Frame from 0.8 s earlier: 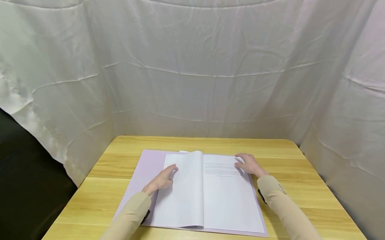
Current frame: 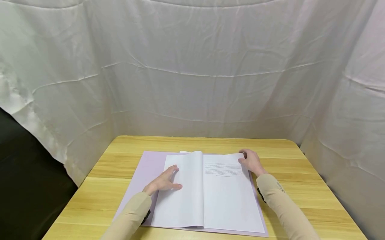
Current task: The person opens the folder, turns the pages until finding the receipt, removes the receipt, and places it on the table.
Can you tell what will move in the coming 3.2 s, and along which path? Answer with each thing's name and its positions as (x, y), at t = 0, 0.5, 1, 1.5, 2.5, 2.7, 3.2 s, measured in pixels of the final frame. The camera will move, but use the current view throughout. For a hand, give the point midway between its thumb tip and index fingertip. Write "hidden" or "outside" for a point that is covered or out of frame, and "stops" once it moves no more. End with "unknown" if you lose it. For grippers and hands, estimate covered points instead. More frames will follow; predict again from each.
left hand: (181, 178) (181, 178) (181, 178) (181, 177) (182, 171) (184, 170) (188, 168)
right hand: (241, 155) (242, 157) (240, 156) (238, 153) (238, 150) (236, 150) (230, 151)

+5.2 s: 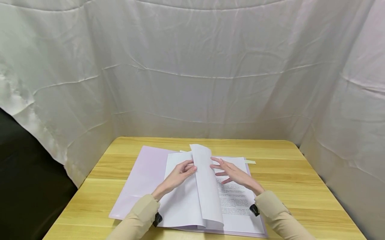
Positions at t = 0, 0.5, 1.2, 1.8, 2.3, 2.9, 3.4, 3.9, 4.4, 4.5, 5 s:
white page with one short paragraph: (208, 186) (200, 185) (184, 189) (181, 190) stops
left hand: (198, 165) (188, 166) (170, 170) (170, 172) (176, 174) (179, 176) stops
right hand: (216, 160) (220, 160) (230, 163) (235, 162) (237, 159) (240, 155) (241, 154) (242, 153) (242, 153) (241, 153) (237, 154)

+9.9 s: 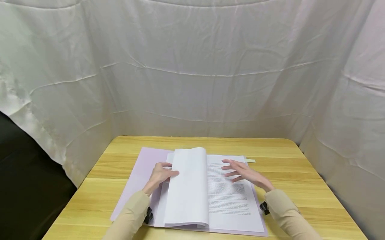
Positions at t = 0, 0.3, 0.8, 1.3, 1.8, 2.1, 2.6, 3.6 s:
white page full of text: (189, 187) (184, 188) (181, 189) stops
left hand: (177, 169) (171, 172) (168, 173) (174, 175) (180, 177) stops
right hand: (227, 162) (231, 162) (235, 159) (237, 159) (238, 155) (240, 155) (240, 156) (238, 161)

